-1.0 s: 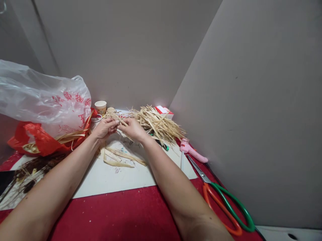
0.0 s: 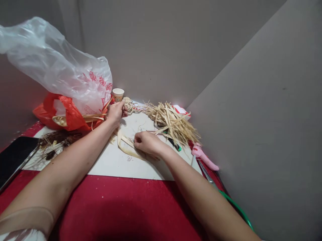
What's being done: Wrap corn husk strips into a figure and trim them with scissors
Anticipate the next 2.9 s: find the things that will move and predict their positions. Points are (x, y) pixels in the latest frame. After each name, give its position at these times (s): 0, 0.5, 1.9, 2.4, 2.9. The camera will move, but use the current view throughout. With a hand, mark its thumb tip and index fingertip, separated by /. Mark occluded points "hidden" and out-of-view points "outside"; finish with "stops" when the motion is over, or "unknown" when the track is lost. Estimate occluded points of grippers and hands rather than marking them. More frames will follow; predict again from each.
long narrow corn husk: (139, 147) (151, 135) (141, 117) hidden hidden
left hand: (127, 99)/(123, 108) (144, 115)/(141, 120) (137, 124)/(135, 120) unknown
right hand: (137, 145)/(138, 146) (151, 126)/(155, 129) (200, 90)/(206, 98) (32, 124)/(21, 124) (132, 123)/(128, 115)

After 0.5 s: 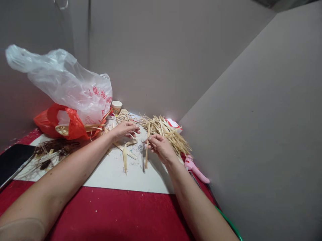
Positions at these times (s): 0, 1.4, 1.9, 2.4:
long narrow corn husk: (147, 146) (138, 128) hidden hidden
left hand: (141, 128)/(138, 131) (134, 135)/(133, 131) unknown
right hand: (148, 138)/(151, 140) (189, 110)/(194, 116) (45, 132)/(34, 132) (130, 134)/(127, 127)

